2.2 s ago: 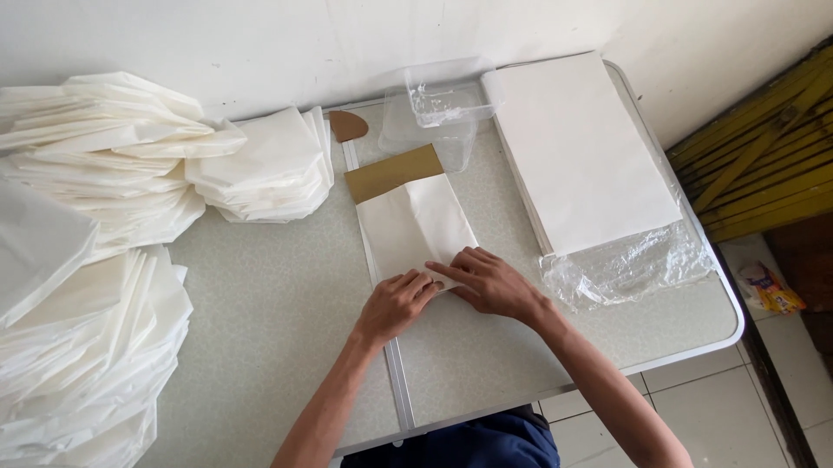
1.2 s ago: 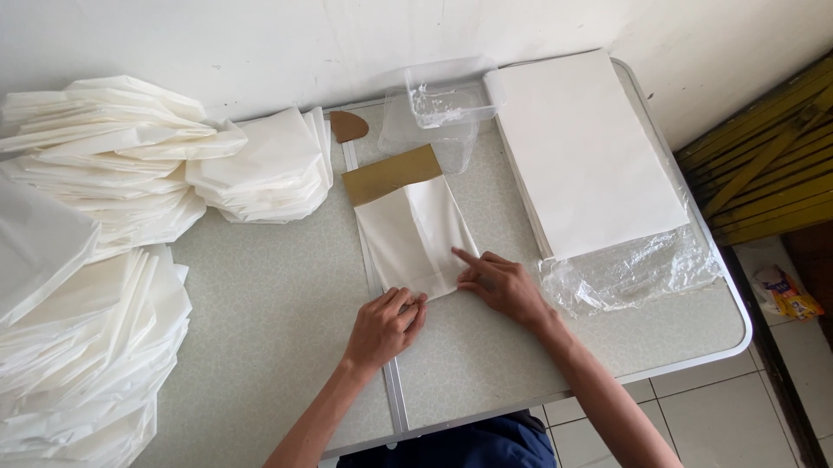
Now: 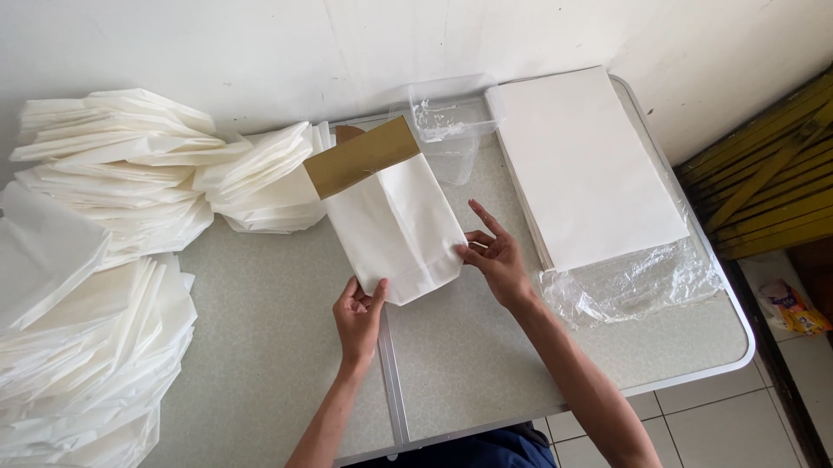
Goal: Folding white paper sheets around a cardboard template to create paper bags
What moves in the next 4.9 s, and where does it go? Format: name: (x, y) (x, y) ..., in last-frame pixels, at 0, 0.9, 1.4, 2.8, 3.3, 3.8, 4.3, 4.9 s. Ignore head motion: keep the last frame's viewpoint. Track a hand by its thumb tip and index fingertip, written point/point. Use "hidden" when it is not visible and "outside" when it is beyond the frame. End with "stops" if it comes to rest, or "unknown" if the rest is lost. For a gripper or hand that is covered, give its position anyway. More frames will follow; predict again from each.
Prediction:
gold-brown cardboard template: (364, 160) (432, 125) (425, 136) (330, 258) (332, 251) (359, 271) (357, 273) (386, 243)
folded white paper bag: (396, 229) (437, 215) (434, 221) (423, 255) (426, 253) (437, 255) (434, 255) (580, 187)
left hand: (387, 282)/(374, 268) (424, 281)/(414, 279) (432, 279)/(422, 277) (400, 268)/(337, 228) (390, 267)/(349, 231) (360, 259)/(360, 274) (357, 258)/(354, 286) (339, 243)/(337, 262)
right hand: (456, 250)/(473, 200) (464, 253)/(467, 232) (432, 274)/(450, 254) (481, 248)/(496, 209) (485, 245)/(502, 206) (497, 236)/(507, 209) (495, 232)/(506, 204) (635, 223)/(657, 205)

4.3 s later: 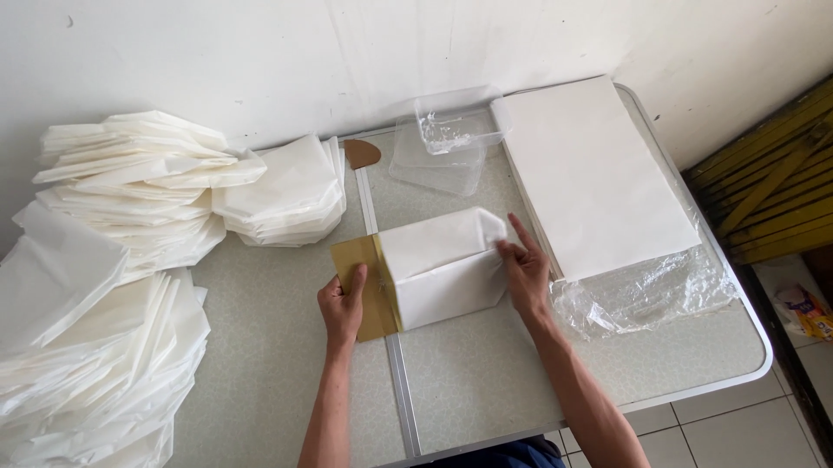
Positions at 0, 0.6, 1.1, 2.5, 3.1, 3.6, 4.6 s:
gold-brown cardboard template: (366, 286) (394, 257) (442, 279) stops
folded white paper bag: (442, 266) (587, 197) (441, 202) (312, 178) (323, 156) (283, 174) (281, 179)
left hand: (365, 270)/(363, 298) (348, 256)/(346, 275) (399, 287)/(363, 242) (409, 287)/(414, 281) (419, 292)/(415, 290) (403, 284)/(411, 288) (424, 289)/(420, 291)
right hand: (503, 243)/(513, 215) (644, 233)/(666, 214) (491, 260)/(502, 235) (307, 210)/(261, 198) (310, 201)/(259, 176) (267, 215)/(206, 200) (519, 213)/(539, 171)

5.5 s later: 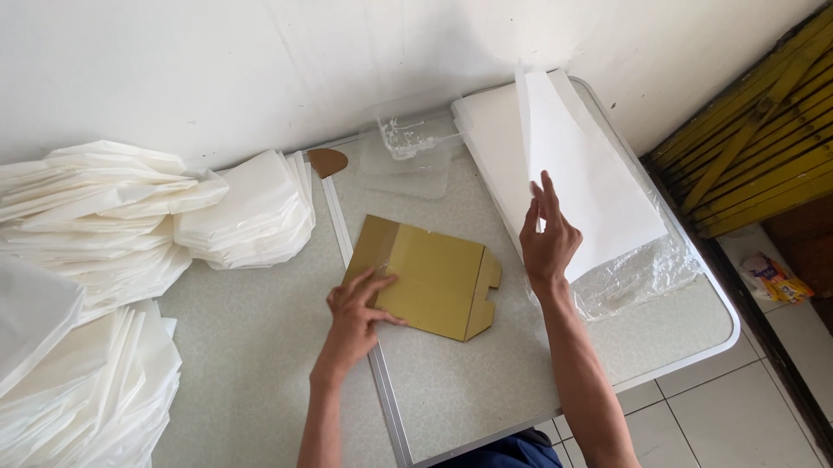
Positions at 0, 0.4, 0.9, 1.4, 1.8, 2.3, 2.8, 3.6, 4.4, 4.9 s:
gold-brown cardboard template: (423, 278) (414, 270) (373, 256) (339, 325) (359, 281) (376, 261) (389, 270) (395, 267) stops
white paper sheet: (579, 175) (525, 186) (491, 171) (428, 242) (423, 253) (399, 293) stops
left hand: (382, 321)/(403, 324) (382, 288)/(335, 271) (334, 279)/(323, 274) (272, 295)/(273, 287) (291, 285)/(286, 275) (361, 287)/(286, 268) (382, 290)/(341, 260) (376, 287)/(341, 258) (376, 285)/(336, 256) (382, 291)/(343, 267)
right hand: (536, 202)/(540, 171) (476, 222)/(469, 201) (476, 222)/(465, 207) (422, 300)/(404, 297) (422, 285)/(415, 288) (429, 253)/(427, 233) (435, 252)/(438, 245) (431, 249)/(436, 217) (434, 248)/(444, 209) (438, 260)/(441, 215)

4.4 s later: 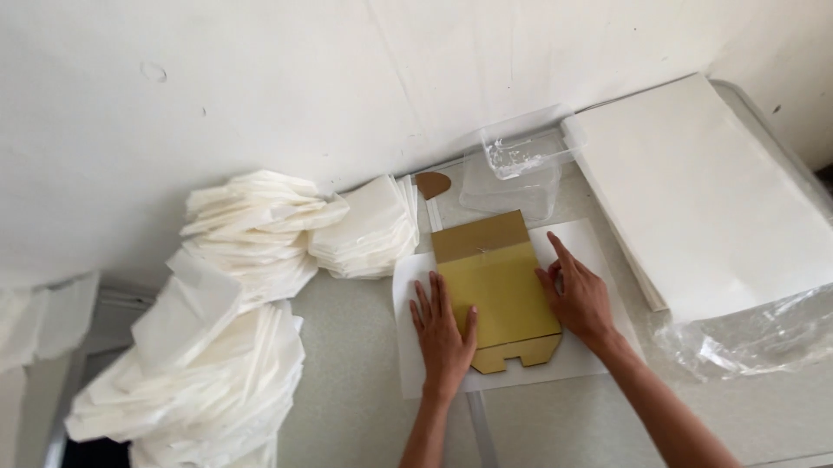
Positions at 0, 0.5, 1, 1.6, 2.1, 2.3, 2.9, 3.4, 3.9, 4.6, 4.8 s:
white paper sheet: (510, 309) (510, 309) (510, 309) (510, 309) (510, 309) (510, 309) (510, 309) (510, 309) (510, 309) (491, 323) (488, 323)
left hand: (475, 307)/(438, 275) (482, 313)/(444, 286) (479, 309)/(444, 284) (483, 307)/(445, 282) (482, 307)/(446, 280) (486, 309)/(450, 283) (486, 308)/(450, 280) (486, 306)/(449, 279) (535, 347)/(517, 296) (505, 322)/(512, 290) (505, 321)/(512, 289)
right hand: (538, 273)/(550, 233) (542, 286)/(547, 239) (544, 289)/(549, 240) (545, 280)/(547, 239) (546, 283)/(551, 237) (548, 284)/(548, 243) (549, 284)/(550, 245) (549, 282)/(551, 241) (588, 265)/(602, 232) (564, 283)/(588, 228) (527, 294)/(530, 245)

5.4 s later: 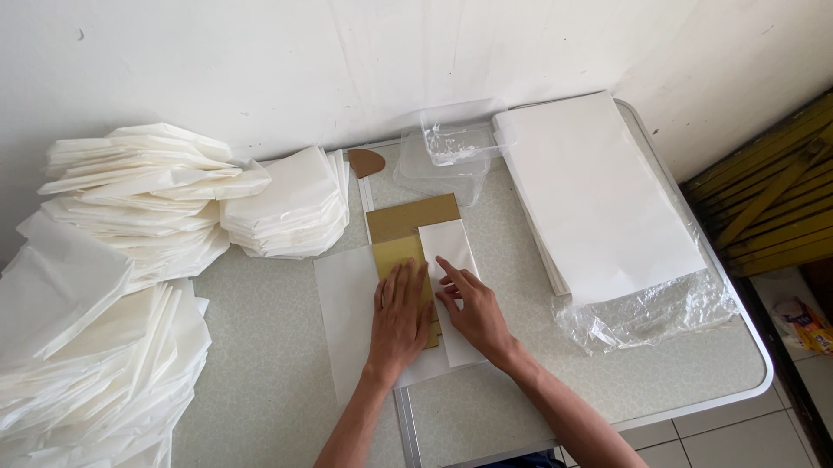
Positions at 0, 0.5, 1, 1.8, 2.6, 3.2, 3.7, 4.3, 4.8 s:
left hand: (430, 301)/(426, 266) (435, 304)/(433, 272) (437, 304)/(425, 267) (430, 291)/(424, 264) (443, 258)/(461, 238) (443, 258)/(458, 238) (445, 258)/(458, 239) (461, 269)/(459, 241) (450, 271)/(447, 258)
right hand: (441, 294)/(439, 257) (445, 304)/(436, 263) (446, 314)/(434, 268) (449, 315)/(436, 265) (453, 316)/(447, 262) (456, 244)/(475, 189) (477, 320)/(490, 245) (496, 335)/(501, 274) (466, 304)/(463, 256)

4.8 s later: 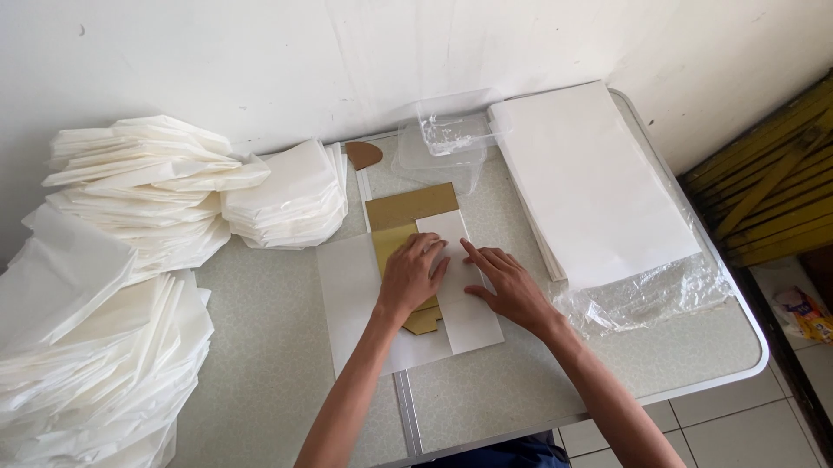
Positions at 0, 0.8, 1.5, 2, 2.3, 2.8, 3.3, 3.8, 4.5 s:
clear plastic container lid: (439, 157) (439, 157) (437, 144) (443, 138) stops
left hand: (449, 259)/(446, 246) (438, 297)/(430, 267) (439, 297)/(431, 268) (436, 297)/(430, 268) (437, 297)/(431, 268) (437, 293)/(430, 264) stops
right hand: (465, 290)/(461, 243) (459, 200)/(462, 160) (465, 164)/(459, 157) (426, 174)/(404, 167) (437, 171)/(402, 155) (442, 158)/(442, 152) (446, 161)/(439, 140) (436, 238)/(424, 229) (441, 236)/(419, 228)

